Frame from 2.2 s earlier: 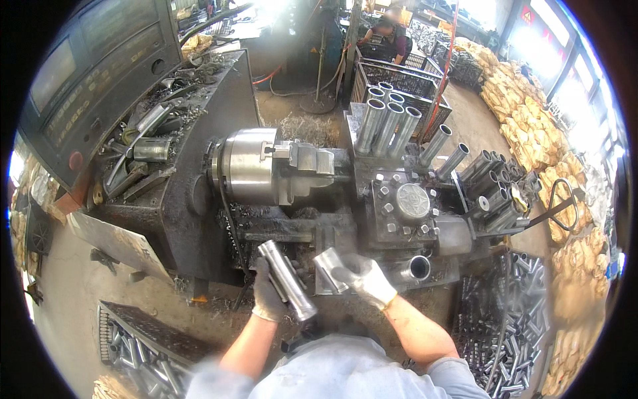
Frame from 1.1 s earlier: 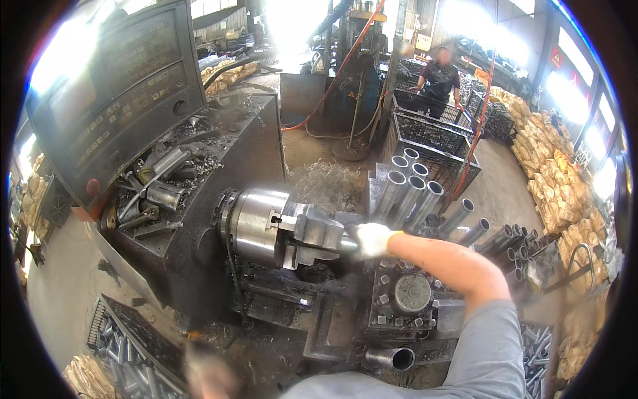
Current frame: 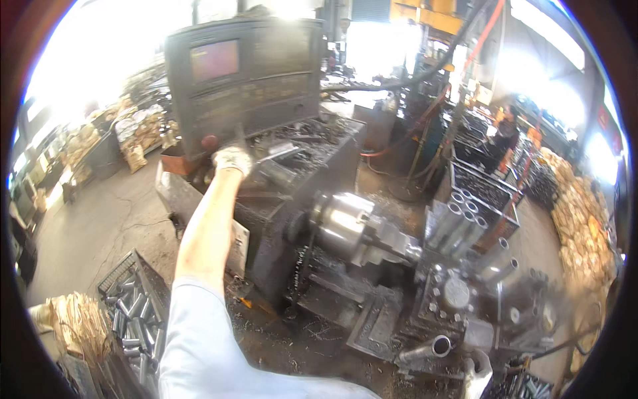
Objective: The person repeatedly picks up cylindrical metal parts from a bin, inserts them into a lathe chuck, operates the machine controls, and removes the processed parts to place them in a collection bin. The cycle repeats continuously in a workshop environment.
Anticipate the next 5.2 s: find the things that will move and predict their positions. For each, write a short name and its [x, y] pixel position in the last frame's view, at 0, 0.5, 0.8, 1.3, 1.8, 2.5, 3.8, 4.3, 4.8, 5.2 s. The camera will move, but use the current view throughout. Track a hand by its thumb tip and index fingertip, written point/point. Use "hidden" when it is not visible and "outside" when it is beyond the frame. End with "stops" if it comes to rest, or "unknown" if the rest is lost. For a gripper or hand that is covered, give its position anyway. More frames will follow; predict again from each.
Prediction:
flared steel tube: [426, 349] [426, 349] [403, 366] outside hidden hidden hidden hidden hidden hidden
left hand: [247, 147]/[235, 121] [291, 383]/[284, 379] outside outside unknown
right hand: [468, 360]/[471, 352] [425, 365]/[438, 342] [384, 369]/[389, 365] outside unknown

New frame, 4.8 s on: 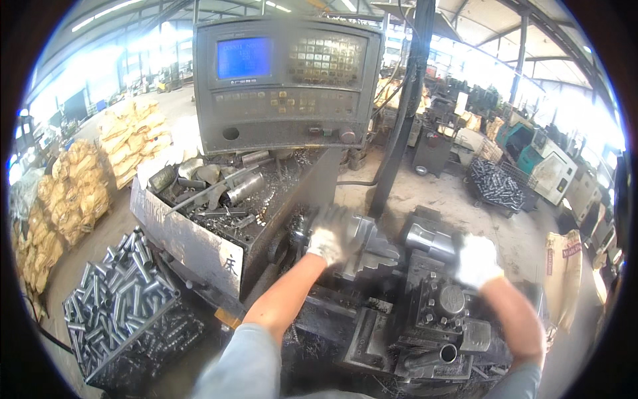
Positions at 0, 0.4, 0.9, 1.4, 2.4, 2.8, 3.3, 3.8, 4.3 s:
flared steel tube: [432, 357] [432, 357] [432, 357] [432, 353] [373, 271] [404, 262] [395, 257] [400, 259] [400, 259]
flared steel tube: [432, 241] [359, 344] outside hidden hidden hidden hidden hidden hidden
steel half sleeve: [423, 237] [354, 336] [379, 348] [379, 348] [371, 278] [394, 264] hidden hidden hidden
steel half sleeve: hidden hidden [330, 348] [340, 358] hidden hidden hidden hidden hidden
left hand: [363, 240]/[353, 214] [367, 344]/[367, 338] [335, 334]/[341, 336] [343, 334]/[354, 343] [349, 283]/[361, 263] [275, 347]/[276, 343] [206, 326]/[215, 332] [233, 308]/[219, 294] [321, 156]/[315, 123]
right hand: [450, 269]/[459, 244] [356, 373]/[369, 352] outside [415, 368]/[436, 350] [363, 306]/[378, 276] [421, 271]/[416, 255] [396, 272]/[392, 257] [432, 312]/[431, 294] [358, 378]/[353, 366]

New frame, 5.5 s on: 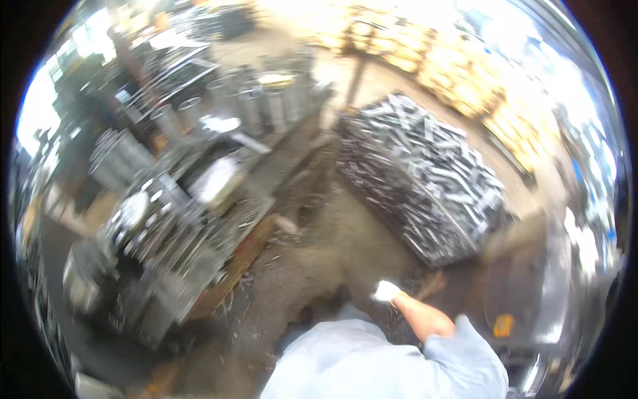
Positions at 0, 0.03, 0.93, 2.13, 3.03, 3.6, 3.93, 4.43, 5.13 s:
flared steel tube: hidden hidden hidden hidden [111, 230] [111, 230] [123, 226] [126, 173] [162, 321]
flared steel tube: hidden hidden hidden [399, 178] [199, 256] [185, 258] stops
flared steel tube: hidden hidden hidden [268, 370] [153, 277] [147, 277] stops
steel half sleeve: hidden hidden hidden hidden hidden hidden [120, 232] [126, 174] [162, 315]
left hand: [156, 363]/[154, 366] [158, 354]/[154, 357] [397, 221]/[392, 220] [282, 378]/[273, 383] [183, 276]/[166, 271] [96, 270]/[79, 254] [92, 264]/[72, 242] [88, 271]/[70, 254] [159, 313]/[164, 302]
right hand: [369, 299]/[373, 297] [370, 297]/[375, 296] [451, 212]/[451, 213] [392, 180]/[390, 178] [203, 272]/[190, 255] [120, 215]/[113, 199] [142, 227]/[136, 215] [142, 181]/[133, 164] [168, 324]/[179, 322]

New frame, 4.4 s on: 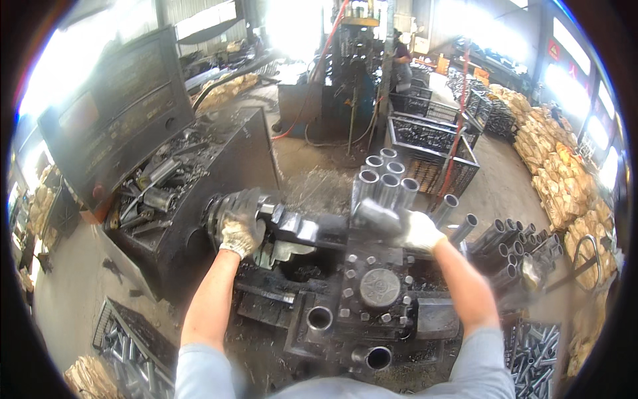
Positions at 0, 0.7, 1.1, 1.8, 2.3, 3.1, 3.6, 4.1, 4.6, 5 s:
flared steel tube: [384, 217] [283, 348] [307, 352] [370, 353] [365, 356] stops
flared steel tube: [371, 357] [371, 357] [371, 357] [307, 356] [255, 345] [345, 236] [332, 239] [326, 238] stops
steel half sleeve: [379, 212] [284, 337] [281, 347] [296, 340] [306, 335] [345, 234] [323, 237] hidden hidden hidden
steel half sleeve: hidden [282, 355] [271, 350] [259, 347] [249, 345] hidden hidden hidden hidden hidden
left hand: [257, 222]/[256, 191] [285, 336]/[294, 327] [269, 324]/[286, 329] [310, 361]/[302, 341] [229, 315]/[263, 323] [242, 327]/[248, 323] [175, 332]/[187, 335] [175, 327]/[180, 328] [133, 182]/[121, 155] [235, 350]/[233, 342]
right hand: [388, 239]/[390, 211] [286, 357]/[288, 353] [303, 378]/[311, 356] [353, 361]/[366, 342] [309, 342]/[314, 335] [370, 236]/[366, 223] [345, 263]/[357, 248] [351, 242]/[356, 213] [438, 346]/[443, 332] [403, 367]/[416, 342]

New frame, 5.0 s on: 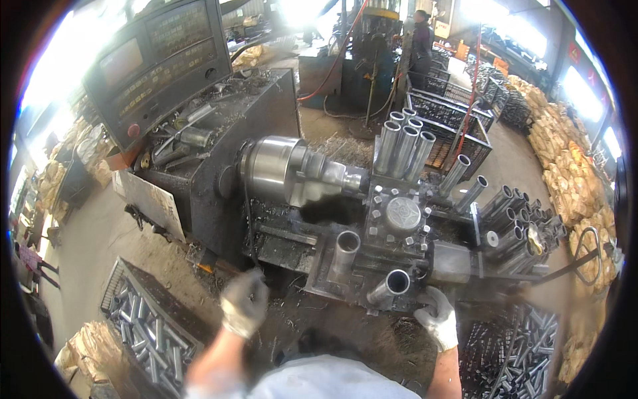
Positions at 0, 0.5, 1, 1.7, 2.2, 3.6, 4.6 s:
flared steel tube: [388, 287] [285, 357] outside hidden hidden hidden hidden
left hand: [257, 286]/[257, 276] [273, 391]/[267, 385] outside outside unknown
right hand: [419, 312]/[431, 288] [290, 350]/[278, 330] outside unknown

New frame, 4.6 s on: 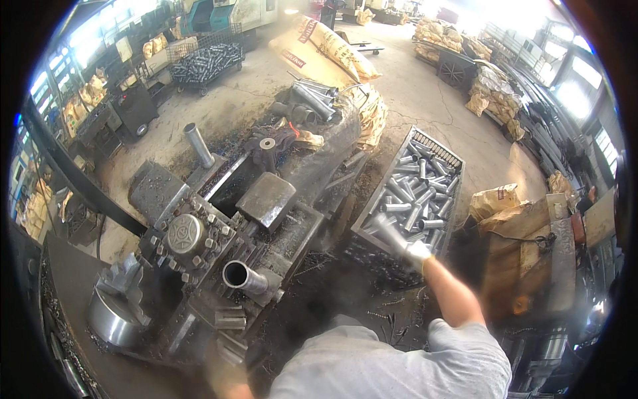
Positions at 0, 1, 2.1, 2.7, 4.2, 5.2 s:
flared steel tube: [246, 279] [207, 363] [157, 248] [149, 257] hidden hidden
steel half sleeve: [230, 319] [236, 310] [154, 255] hidden hidden hidden
steel half sleeve: [231, 348] [213, 363] hidden hidden hidden hidden
left hand: [208, 339]/[219, 331] [186, 347]/[200, 338] [230, 389]/[231, 386] outside [377, 397]/[378, 397] [503, 282]/[499, 275]
right hand: [397, 251]/[400, 250] [243, 319]/[227, 303] [178, 243]/[166, 233] [166, 256]/[149, 246] [272, 379]/[263, 380] outside

